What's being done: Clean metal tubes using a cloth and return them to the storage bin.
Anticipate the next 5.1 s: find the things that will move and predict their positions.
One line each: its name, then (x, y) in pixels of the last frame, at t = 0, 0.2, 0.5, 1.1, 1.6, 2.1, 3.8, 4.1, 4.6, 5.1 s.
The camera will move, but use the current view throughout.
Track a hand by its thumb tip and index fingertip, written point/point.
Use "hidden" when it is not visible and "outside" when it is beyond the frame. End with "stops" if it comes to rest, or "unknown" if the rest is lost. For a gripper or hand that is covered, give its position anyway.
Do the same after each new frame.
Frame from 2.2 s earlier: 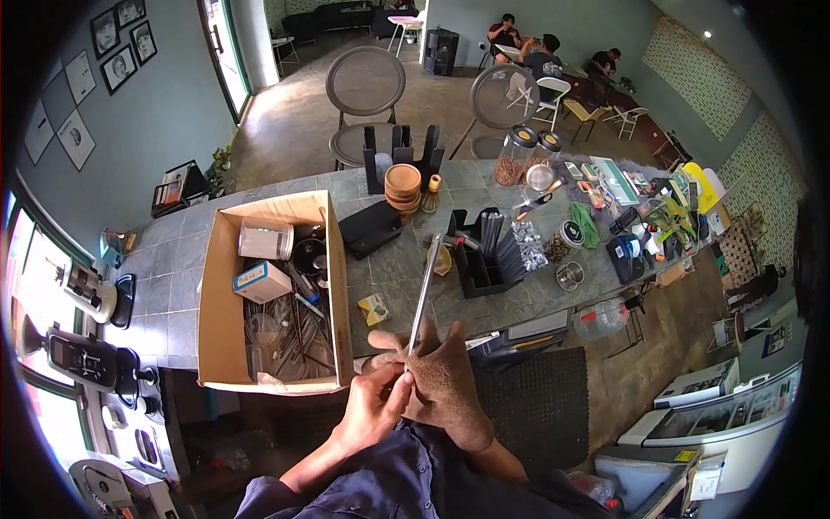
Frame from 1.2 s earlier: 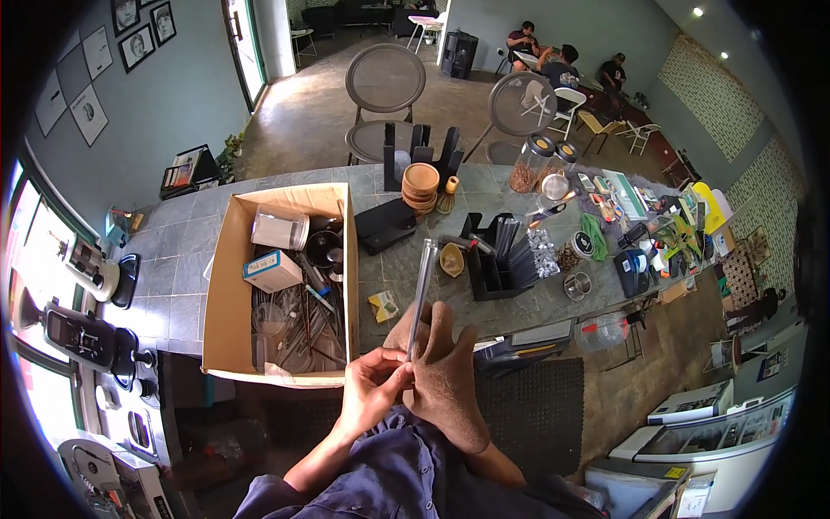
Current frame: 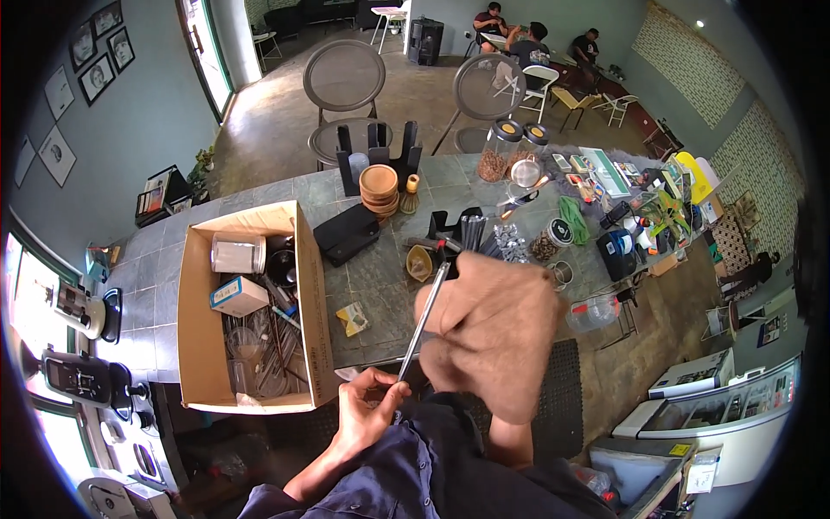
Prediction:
brown cloth: (490, 331) (483, 338) (495, 358) (529, 340) (530, 343) (467, 345) (389, 394) (412, 401) (455, 364) (464, 361)
bunch of metal tubes: (423, 322) (463, 314) (453, 323) (465, 245) hidden hidden hidden hidden hidden hidden
bunch of metal tubes: hidden hidden hidden hidden hidden hidden (373, 313) (409, 325) (426, 349) (408, 346)
left hand: (404, 388)/(401, 388) (441, 379)/(433, 374) (451, 341)/(431, 329) (448, 232)/(445, 230) (463, 257)/(456, 244) (273, 290)/(272, 286) (340, 388)/(338, 381) (374, 395)/(373, 393) (386, 418)/(383, 417) (381, 415)/(378, 414)
right hand: (453, 314)/(455, 301) (492, 320)/(506, 308) (460, 338)/(475, 315) (504, 352)/(508, 316) (508, 354)/(519, 304) (444, 362)/(435, 335) (358, 405)/(354, 358) (367, 388)/(361, 371) (452, 337)/(418, 338) (511, 299)/(506, 278)

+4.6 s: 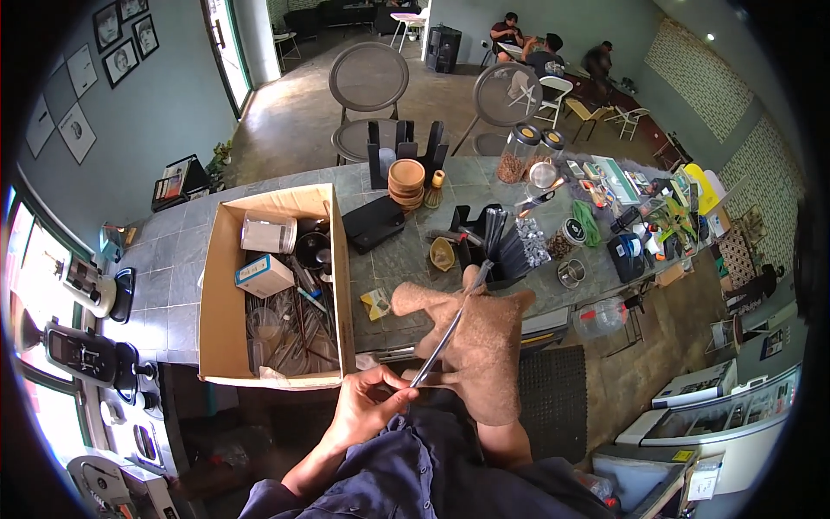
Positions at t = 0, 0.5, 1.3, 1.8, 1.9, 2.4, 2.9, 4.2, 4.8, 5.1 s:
brown cloth: (477, 344) (493, 329) (489, 373) (540, 364) (549, 352) (548, 339) (513, 342) (440, 364) (449, 370) (462, 347)
bunch of metal tubes: (451, 326) (436, 321) (447, 332) (497, 235) (499, 235) hidden hidden hidden hidden hidden
left hand: (413, 392)/(409, 391) (407, 389)/(404, 388) (457, 330)/(455, 322) (488, 226)/(489, 228) (496, 231)/(494, 228) (495, 254)/(478, 242) (291, 292)/(283, 298) (411, 370)/(403, 363) (415, 362)/(411, 361) (415, 370)/(413, 371)
right hand: (475, 318)/(441, 319) (535, 272)/(532, 249) (444, 374)/(460, 354) (526, 328)/(526, 351) (534, 317)/(533, 336) (525, 332)/(521, 309) (461, 338)/(455, 328) (402, 340)/(409, 318) (396, 361)/(407, 346) (451, 307)/(444, 318)

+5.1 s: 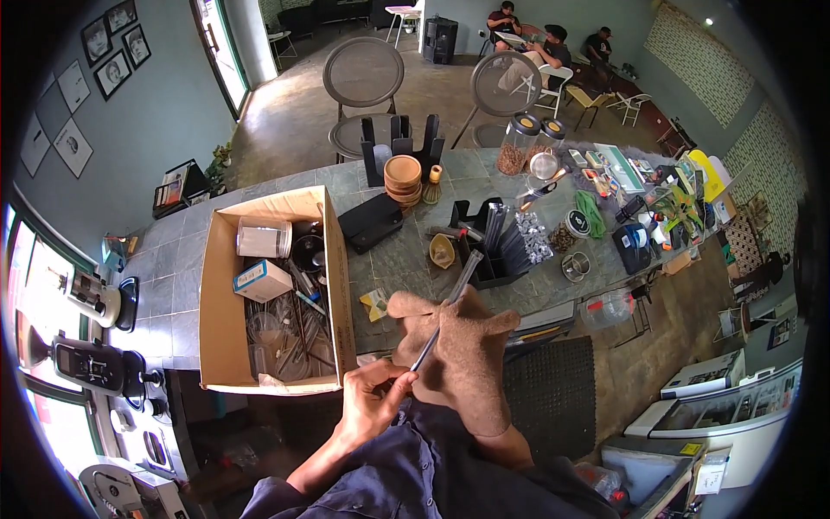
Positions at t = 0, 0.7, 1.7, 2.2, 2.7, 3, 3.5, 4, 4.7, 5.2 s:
brown cloth: (460, 353) (517, 318) (550, 337) (571, 323) (598, 295) (611, 284) (560, 325) (557, 323) (554, 341) (546, 332)
bunch of metal tubes: (445, 313) (458, 319) (528, 299) (538, 310) (538, 315) (512, 307) (540, 284) (530, 265) (502, 208) (484, 238)
left hand: (414, 376)/(412, 376) (427, 379)/(425, 378) (486, 358)/(483, 360) (491, 362)/(487, 364) (483, 363)/(480, 364) (482, 356)/(480, 359) (508, 340)/(506, 340) (533, 278)/(529, 270) (492, 196)/(491, 193) (488, 245)/(483, 237)
right hand: (448, 312)/(442, 324) (502, 315)/(511, 314) (506, 322)/(524, 315) (545, 300)/(566, 291) (587, 243)/(594, 246) (590, 232)/(593, 234) (555, 284)/(557, 286) (529, 307)/(532, 294) (520, 338)/(513, 321) (513, 326)/(508, 316)

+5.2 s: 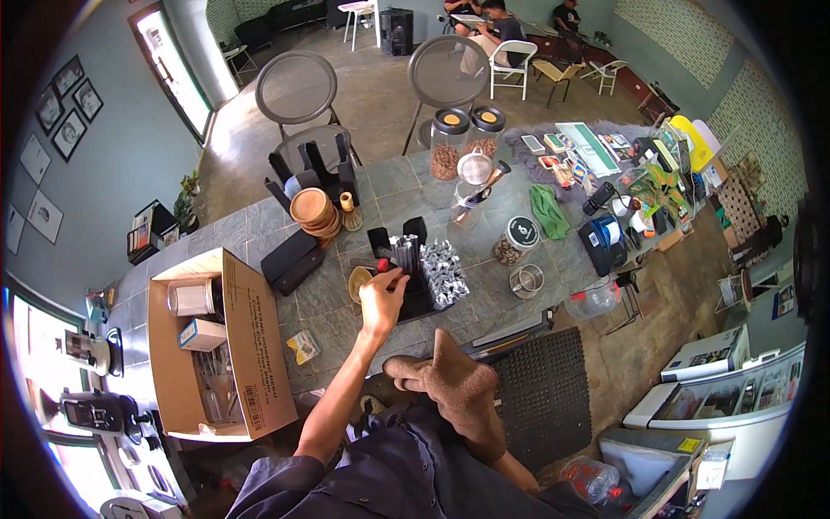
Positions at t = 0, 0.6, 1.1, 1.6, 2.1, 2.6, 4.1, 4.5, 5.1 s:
brown cloth: (456, 387) (366, 384) (347, 426) (328, 441) (290, 454) (319, 446) (389, 421) (446, 393) (477, 362)
bunch of metal tubes: hidden hidden hidden (207, 376) (288, 380) (316, 378) (334, 378) (332, 295) (404, 257)
left hand: (405, 278)/(399, 268) (215, 346)/(212, 346) (243, 400)/(238, 395) (198, 398)/(193, 399) (290, 431)/(288, 422) (302, 430)/(305, 423) (329, 383)/(325, 379) (316, 280)/(318, 277) (415, 270)/(406, 264)
right hand: (417, 380)/(409, 371) (344, 385)/(334, 388) (319, 412)/(316, 414) (304, 411)/(307, 410) (263, 414)/(281, 413) (279, 431)/(294, 426) (356, 389)/(373, 384) (411, 384)/(412, 377) (427, 360)/(434, 351)

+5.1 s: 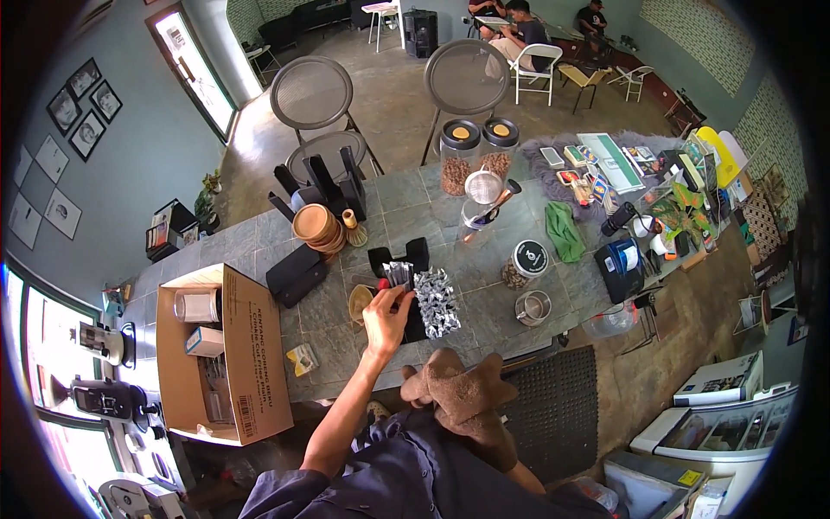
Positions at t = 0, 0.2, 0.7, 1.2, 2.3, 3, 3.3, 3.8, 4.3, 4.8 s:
brown cloth: (463, 396) (453, 394) (351, 416) (296, 441) (302, 439) (333, 450) (328, 429) (330, 443) (413, 428) (458, 414)
bunch of metal tubes: hidden hidden hidden hidden (266, 370) (316, 416) (323, 419) (324, 393) (341, 373) (397, 286)
left hand: (410, 294)/(402, 287) (404, 303)/(386, 289) (218, 347)/(215, 345) (252, 397)/(248, 397) (259, 435)/(265, 428) (293, 454)/(299, 451) (286, 452)/(295, 452) (312, 445)/(312, 436) (324, 380)/(326, 378) (391, 284)/(388, 280)
right hand: (413, 389)/(420, 382) (402, 394)/(408, 383) (320, 425)/(310, 411) (272, 429)/(258, 413) (293, 419)/(274, 398) (305, 428)/(303, 422) (300, 413)/(300, 403) (301, 413)/(307, 413) (384, 409)/(377, 395) (424, 393)/(433, 402)

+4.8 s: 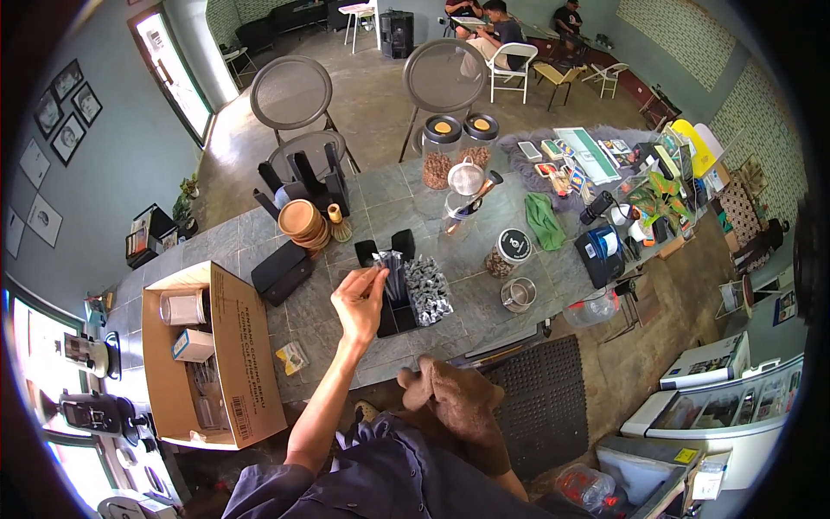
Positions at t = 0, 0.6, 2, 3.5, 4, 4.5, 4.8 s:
brown cloth: (456, 400) (418, 389) (329, 446) (320, 455) (340, 419) (367, 413) (324, 452)
bunch of metal tubes: hidden hidden (219, 390) (306, 399) (306, 420) (303, 414) (308, 413)
left hand: (382, 274)/(379, 269) (348, 329)/(328, 310) (205, 408)/(202, 402) (286, 459)/(289, 452) (285, 475)/(287, 468) (292, 468)/(297, 463) (302, 465)/(304, 458)
right hand: (421, 380)/(431, 389) (378, 391)/(388, 381) (290, 424)/(294, 423) (294, 447)/(295, 446) (313, 388)/(303, 396) (327, 398)/(324, 387) (293, 415)/(301, 399)

